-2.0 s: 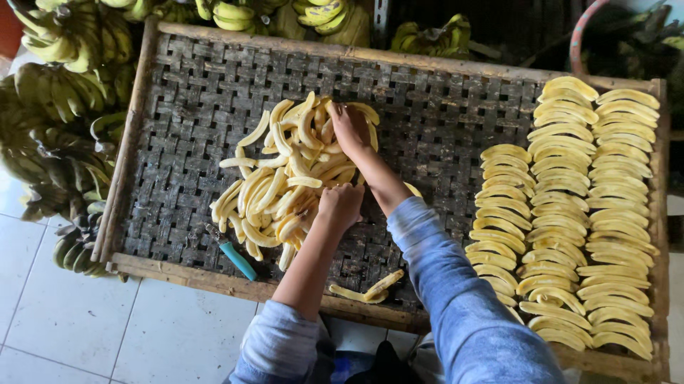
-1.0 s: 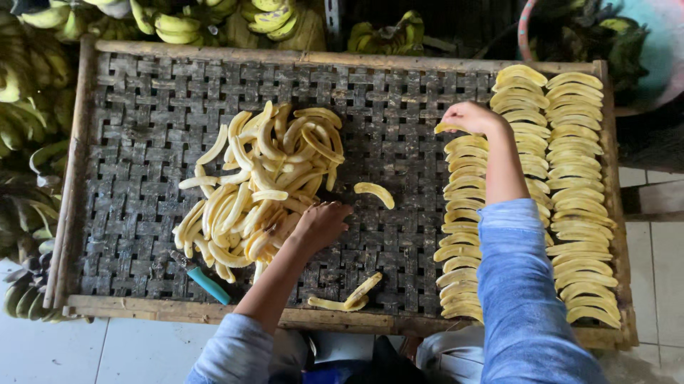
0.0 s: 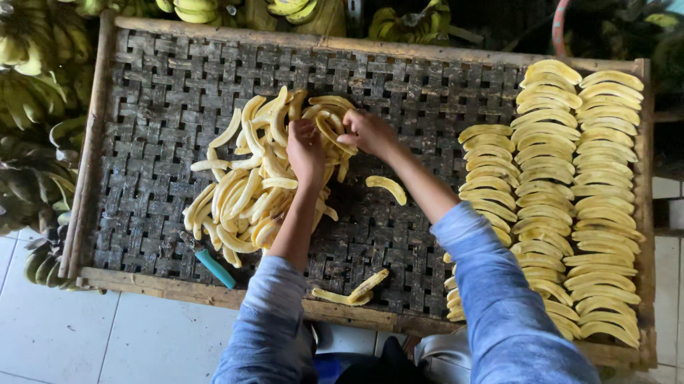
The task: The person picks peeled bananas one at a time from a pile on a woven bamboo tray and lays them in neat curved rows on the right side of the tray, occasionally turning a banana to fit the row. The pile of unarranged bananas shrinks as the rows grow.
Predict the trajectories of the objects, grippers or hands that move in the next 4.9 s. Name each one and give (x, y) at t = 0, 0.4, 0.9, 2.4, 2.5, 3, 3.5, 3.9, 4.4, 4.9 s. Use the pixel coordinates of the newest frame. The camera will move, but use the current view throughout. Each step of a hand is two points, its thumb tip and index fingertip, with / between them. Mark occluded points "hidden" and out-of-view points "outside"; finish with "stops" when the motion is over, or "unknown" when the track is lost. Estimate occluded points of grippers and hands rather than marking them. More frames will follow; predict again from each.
peeled banana slice: (332, 135) (325, 133) (430, 115) (480, 100) (493, 101) (496, 109) stops
peeled banana slice: (331, 101) (331, 101) (331, 101) (331, 101) (331, 101) (331, 101) (336, 101) (362, 95) (498, 97) (496, 98)
left hand: (317, 124)/(311, 116) (318, 129)/(311, 120) (325, 140)/(318, 126) (367, 150)/(356, 123) (357, 152)/(349, 127) (335, 154)/(320, 126) (340, 124)/(314, 90) (344, 126)/(332, 103) (360, 142)/(356, 120) (353, 149)/(362, 140)
right hand: (337, 140)/(345, 129) (326, 139)/(324, 129) (435, 107)/(432, 102) (486, 95)/(485, 80) (501, 99)/(501, 82) (518, 92)/(509, 82) (342, 110)/(358, 95) (371, 91)/(372, 88) (512, 95)/(515, 88) (417, 128)/(413, 123)

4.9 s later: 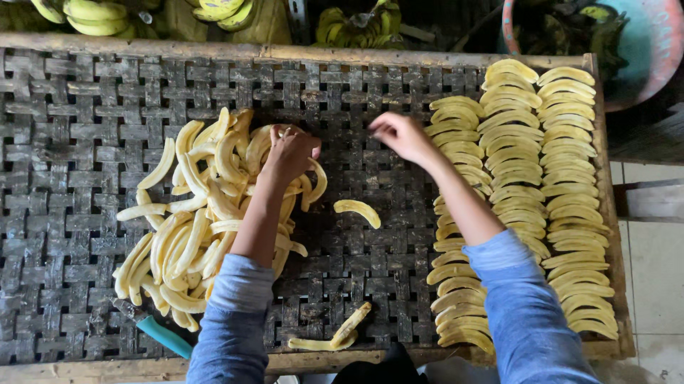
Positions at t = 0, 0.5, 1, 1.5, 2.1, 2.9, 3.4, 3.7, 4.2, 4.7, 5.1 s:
peeled banana slice: (318, 181) (317, 169) (443, 81) (444, 91) (455, 93) (455, 93) (455, 93) (455, 93) (455, 93) hidden hidden
peeled banana slice: hidden (299, 145) (292, 137) (315, 119) (366, 101) (455, 79) stops
peeled banana slice: hidden hidden hidden (304, 142) (332, 126) (324, 136) (350, 120) (401, 96) (462, 73) stops
left hand: (310, 162)/(318, 152) (290, 150)/(305, 137) (295, 143)/(292, 123) (317, 124)/(306, 110) (358, 119)/(346, 98) (311, 142)/(308, 126) (343, 112)/(344, 106) (342, 122)/(327, 100) (336, 137)/(328, 119) (361, 146)/(359, 134) (382, 191)/(383, 172)
right hand: (374, 134)/(369, 128) (318, 173)/(324, 169) (445, 64)/(441, 67) (443, 72)/(439, 65) (370, 100)/(369, 91) (477, 80)/(472, 71) (352, 134)/(347, 121) (419, 84)/(411, 77) (486, 71)/(484, 63) (471, 89)/(466, 76) (388, 149)/(385, 136)

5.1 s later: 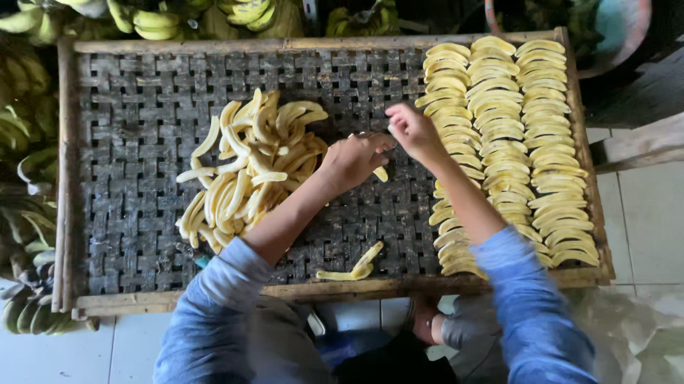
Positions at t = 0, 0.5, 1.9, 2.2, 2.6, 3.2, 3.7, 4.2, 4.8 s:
peeled banana slice: (379, 172) (362, 161) hidden hidden (409, 252) (416, 260) stops
peeled banana slice with brown marks: (368, 257) (368, 257) (373, 260) (375, 264) (424, 264) stops
peeled banana slice: (340, 275) (340, 275) (340, 275) (340, 275) (340, 275) (340, 275) (340, 275) (350, 277) (367, 269)
left hand: (388, 157)/(387, 142) (381, 229)/(374, 210) (375, 239)/(372, 216) (374, 233)/(370, 210) (377, 235)/(373, 209) (380, 238)/(375, 212) (380, 239)/(374, 213) (377, 228)/(374, 208) (383, 234)/(377, 209)
right hand: (392, 126)/(389, 114) (355, 156)/(366, 144) (389, 251)/(380, 242) (392, 253)/(387, 251) (417, 253)/(415, 246) (429, 264)/(430, 259) (434, 265)/(434, 257) (372, 276)/(373, 261) (392, 257)/(390, 252)

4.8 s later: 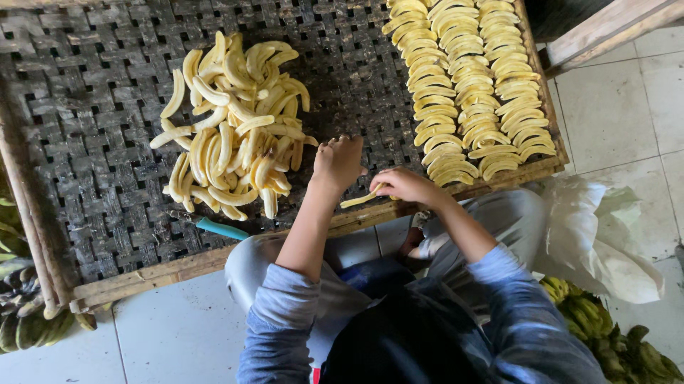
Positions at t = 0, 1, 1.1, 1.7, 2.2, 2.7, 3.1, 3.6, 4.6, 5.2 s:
peeled banana slice: (361, 198) hidden hidden hidden hidden hidden (405, 182) stops
peeled banana slice: hidden hidden hidden hidden (252, 122) (327, 136) (400, 165) (400, 175) stops
peeled banana slice: hidden hidden hidden hidden hidden hidden hidden (370, 160) (393, 161) (399, 161)
peeled banana slice: hidden hidden hidden hidden hidden hidden hidden (358, 138) (362, 138) (373, 134)
left hand: (363, 173)/(354, 149) (365, 171)/(353, 145) (365, 171)/(354, 147) (286, 137)/(284, 120) (247, 130)/(234, 118) (282, 142)/(250, 126) (264, 110)/(263, 107) (364, 141)/(365, 138) (353, 124)/(355, 122) (363, 123)/(362, 125)
right hand: (374, 194)/(371, 191) (392, 174)/(392, 174) (389, 181)/(389, 181) (347, 144)/(344, 141) (248, 126)/(256, 111) (332, 129)/(331, 127) (405, 165)/(400, 161) (414, 164)/(410, 163) (397, 163)/(398, 159) (389, 143)/(386, 148)

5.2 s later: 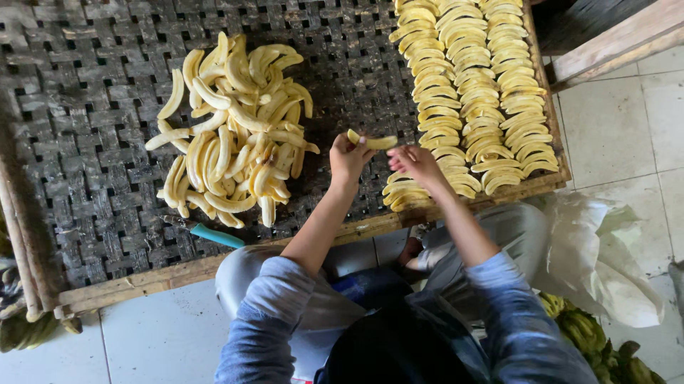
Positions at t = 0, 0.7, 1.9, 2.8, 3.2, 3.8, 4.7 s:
peeled banana slice: (375, 142) (409, 157) hidden hidden hidden hidden hidden
peeled banana slice: hidden hidden hidden hidden (320, 122) (338, 102) (342, 101)
left hand: (365, 130)/(363, 132) (379, 142)/(373, 120) (221, 83)/(207, 71) (262, 91)/(247, 77) (313, 110)/(329, 134) (346, 109)/(352, 112) (350, 112)/(354, 109)
right hand: (390, 151)/(387, 156) (394, 154)/(392, 156) (283, 134)/(286, 126) (285, 143)/(295, 134) (329, 129)/(339, 126) (402, 176)/(399, 156) (408, 180)/(401, 172)

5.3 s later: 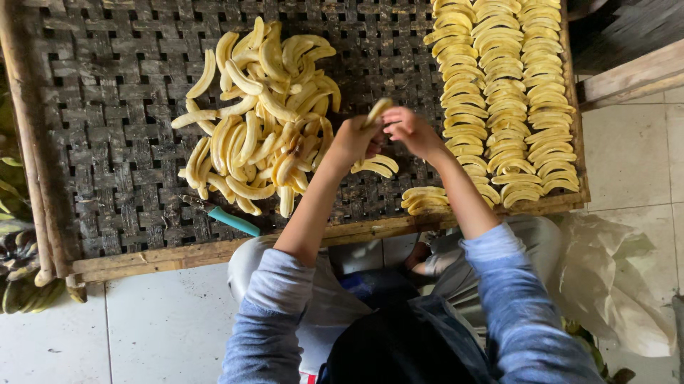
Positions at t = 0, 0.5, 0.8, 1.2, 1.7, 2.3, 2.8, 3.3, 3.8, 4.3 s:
peeled banana slice: (377, 110) (394, 139) (380, 113) (385, 114) (395, 139) (421, 169) (420, 171) (427, 171) stops
peeled banana slice: (383, 161) (383, 161) (377, 161) (417, 168) (423, 181) stops
peeled banana slice: (372, 167) (372, 167) (372, 167) (372, 167) (372, 167) (372, 167) (372, 167) (377, 167) (399, 164) (418, 162)
left hand: (382, 120)/(383, 133) (396, 145)/(392, 148) (381, 121)/(378, 122) (387, 120)/(384, 124) (399, 146)/(398, 145) (408, 182)/(404, 171) (396, 191)/(397, 175) (362, 154)/(363, 121) (372, 159)/(365, 135) (377, 158)/(365, 135)
right hand: (385, 126)/(379, 112) (399, 150)/(398, 146) (373, 171)/(375, 153) (410, 171)/(409, 164) (418, 142)/(411, 140) (425, 169)/(425, 162) (423, 165)/(420, 160) (357, 174)/(362, 154) (367, 171)/(366, 161) (409, 162)/(407, 157)

